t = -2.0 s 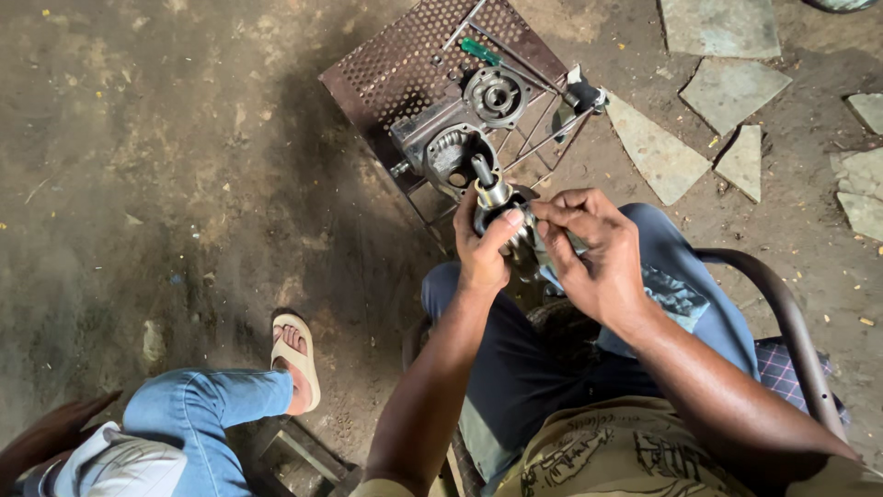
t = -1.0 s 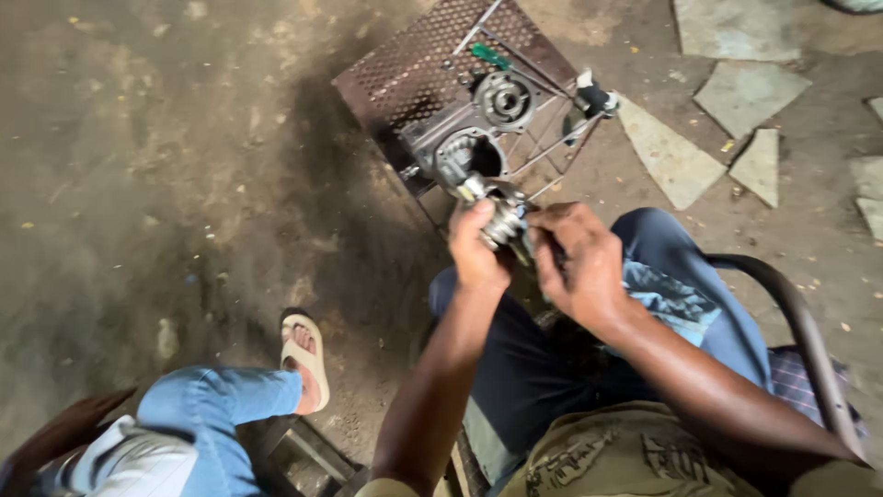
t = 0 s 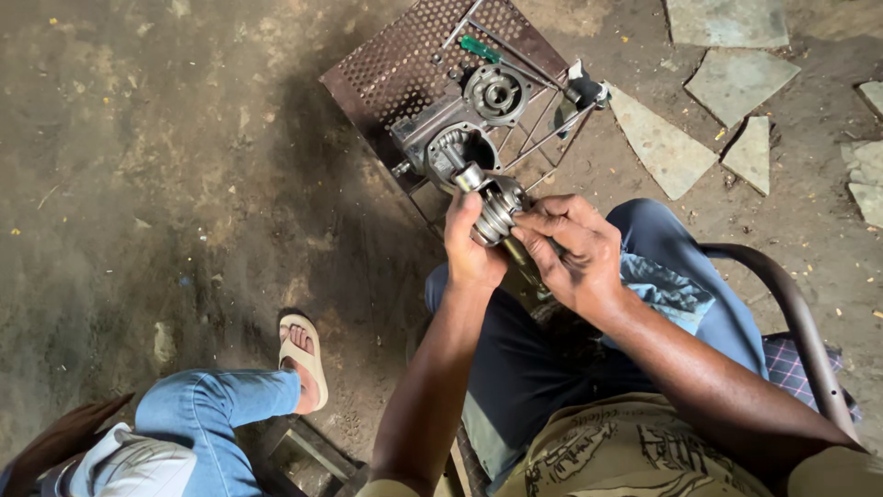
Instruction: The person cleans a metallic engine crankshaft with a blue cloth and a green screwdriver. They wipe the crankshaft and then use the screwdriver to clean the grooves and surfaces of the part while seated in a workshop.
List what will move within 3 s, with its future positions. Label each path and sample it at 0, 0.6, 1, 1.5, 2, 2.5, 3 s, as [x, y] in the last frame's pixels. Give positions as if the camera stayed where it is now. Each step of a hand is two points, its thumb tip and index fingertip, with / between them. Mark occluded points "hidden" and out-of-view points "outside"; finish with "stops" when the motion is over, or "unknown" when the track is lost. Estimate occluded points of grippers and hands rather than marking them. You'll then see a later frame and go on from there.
blue cloth: [648, 290] [650, 292] [647, 292] [645, 297] [569, 263] [571, 259] [579, 253]
left hand: [474, 201]/[488, 174] [503, 211]/[498, 173] [477, 197]/[491, 174] [467, 194]/[500, 177] [464, 199]/[493, 178] [455, 207]/[496, 180] [460, 210]/[504, 187]
right hand: [520, 231]/[522, 213] [529, 221]/[533, 202] [520, 229]/[524, 210] [519, 234]/[525, 223] [549, 222]/[553, 208] [572, 229]/[573, 212] [583, 234]/[587, 199]

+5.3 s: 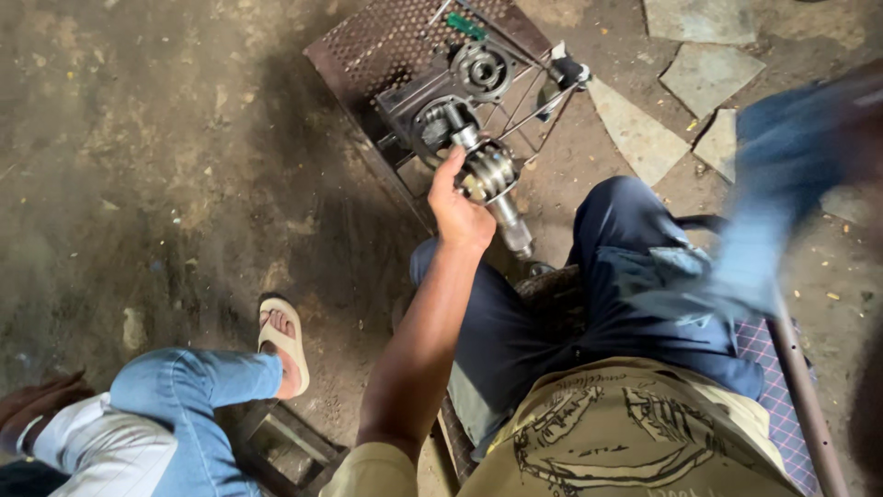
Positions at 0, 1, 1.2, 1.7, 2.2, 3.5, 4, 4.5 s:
metal crankshaft: [488, 175] [549, 178] [558, 179] [520, 177] [512, 170] [474, 178] [477, 189] [474, 191]
blue cloth: hidden [628, 268] [631, 270] [598, 240] [606, 246] [652, 299] stops
green-handled screwdriver: [484, 37] [484, 37] [484, 37] [484, 37] [484, 37] [484, 37] [484, 37] [498, 24]
left hand: [455, 152]/[482, 136] [529, 185]/[530, 143] [552, 192]/[541, 147] [489, 158]/[523, 155] [481, 163]/[510, 152] [431, 171]/[480, 148] [441, 179]/[482, 165] [440, 178]/[478, 164]

